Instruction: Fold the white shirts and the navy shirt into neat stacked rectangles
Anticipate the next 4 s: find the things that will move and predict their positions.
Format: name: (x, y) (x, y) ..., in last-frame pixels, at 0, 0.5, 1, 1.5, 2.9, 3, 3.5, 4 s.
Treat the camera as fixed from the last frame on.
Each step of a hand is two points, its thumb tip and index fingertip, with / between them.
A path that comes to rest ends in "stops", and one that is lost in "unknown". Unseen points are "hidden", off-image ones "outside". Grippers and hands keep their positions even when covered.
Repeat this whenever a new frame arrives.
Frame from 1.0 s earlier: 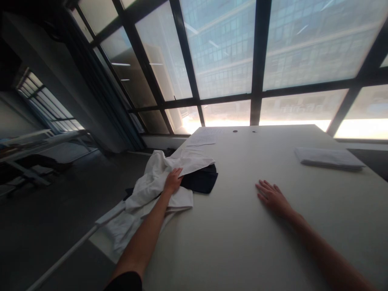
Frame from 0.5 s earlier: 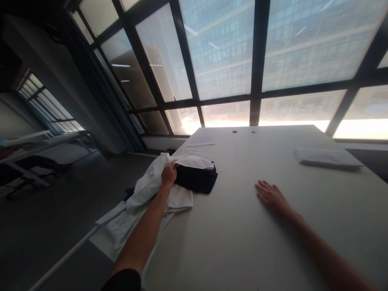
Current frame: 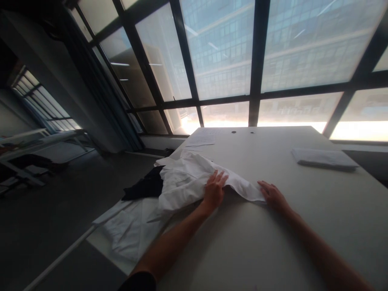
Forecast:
white long-sleeved shirt: (193, 179) (203, 184) (207, 185) (213, 184) (266, 192) stops
left hand: (220, 185)/(229, 176) (241, 199)/(244, 190) (239, 202)/(244, 190) (240, 205)/(248, 189) (240, 212)/(250, 205) (239, 214)/(250, 206) stops
right hand: (261, 188)/(256, 183) (260, 186)/(257, 179) (257, 195)/(247, 182) (274, 197)/(259, 186) (352, 192)/(350, 207) (355, 192)/(355, 204) (325, 197)/(312, 183) (319, 186)/(319, 186)

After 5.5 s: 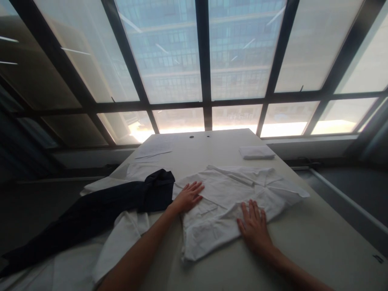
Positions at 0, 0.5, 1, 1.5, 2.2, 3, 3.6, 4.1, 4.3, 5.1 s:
white long-sleeved shirt: (227, 202) (220, 211) (222, 215) (222, 217) (220, 218) (218, 209) (228, 212) (224, 213) (223, 213) (227, 211)
left hand: (202, 197)/(204, 187) (196, 221)/(195, 206) (223, 260)/(223, 232) (212, 211)/(214, 199) (211, 194)/(212, 184) (205, 178)/(203, 171) (206, 179)/(204, 172) (207, 179)/(204, 172) (205, 176)/(204, 169) (230, 187)/(236, 178)
right hand: (239, 219)/(242, 204) (243, 217)/(236, 202) (248, 196)/(239, 187) (233, 201)/(234, 190) (225, 202)/(223, 189) (237, 193)/(234, 183) (274, 187)/(270, 184) (241, 188)/(241, 180) (238, 186)/(240, 177) (246, 183)/(242, 176)

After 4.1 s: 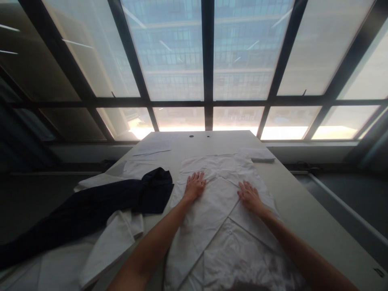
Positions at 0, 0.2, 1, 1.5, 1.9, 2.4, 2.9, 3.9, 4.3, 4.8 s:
left hand: (205, 180)/(203, 173) (203, 177)/(202, 170) (229, 190)/(235, 181) (125, 190)/(132, 182) (70, 219)/(69, 209) (194, 199)/(196, 190) (196, 203)/(198, 194) (217, 237)/(220, 226) (219, 251)/(217, 245) outside
right hand: (240, 191)/(240, 183) (237, 188)/(239, 180) (245, 187)/(242, 178) (242, 188)/(240, 181) (239, 189)/(238, 183) (198, 181)/(201, 176) (247, 168)/(242, 166) (262, 215)/(261, 203) (275, 213)/(275, 203) (275, 216)/(270, 202)

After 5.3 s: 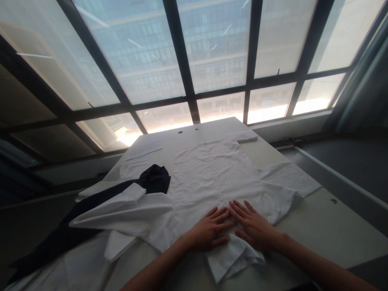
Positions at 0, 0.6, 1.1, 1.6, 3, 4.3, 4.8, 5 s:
left hand: (229, 244)/(238, 223) (220, 198)/(223, 187) (219, 200)/(223, 187) (218, 201)/(222, 188) (220, 201)/(222, 187) (203, 190)/(199, 182) (214, 197)/(214, 185) (214, 197)/(214, 185)
right hand: (236, 233)/(226, 209) (222, 197)/(219, 185) stops

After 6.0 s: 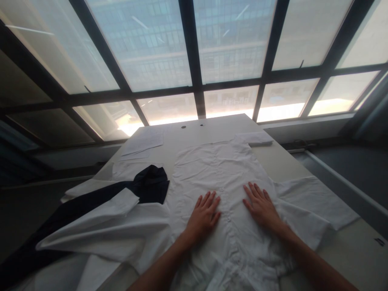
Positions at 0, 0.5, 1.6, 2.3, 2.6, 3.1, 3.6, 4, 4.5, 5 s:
right hand: (245, 199)/(244, 187) (243, 201)/(242, 188) (240, 205)/(241, 191) (243, 202)/(244, 189) (229, 222)/(224, 204) (239, 208)/(237, 193) (243, 204)/(243, 191) (243, 204)/(243, 191) (243, 204)/(243, 191) (229, 225)/(224, 206)

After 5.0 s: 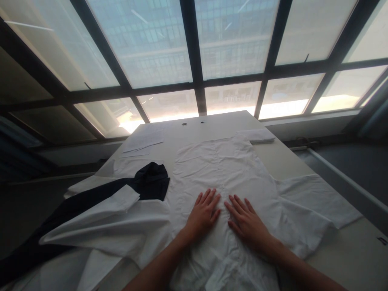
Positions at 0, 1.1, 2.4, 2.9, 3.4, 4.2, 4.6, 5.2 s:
right hand: (229, 222)/(224, 204) (232, 215)/(228, 198) (230, 221)/(223, 203) (241, 201)/(239, 188) (242, 201)/(239, 188) unknown

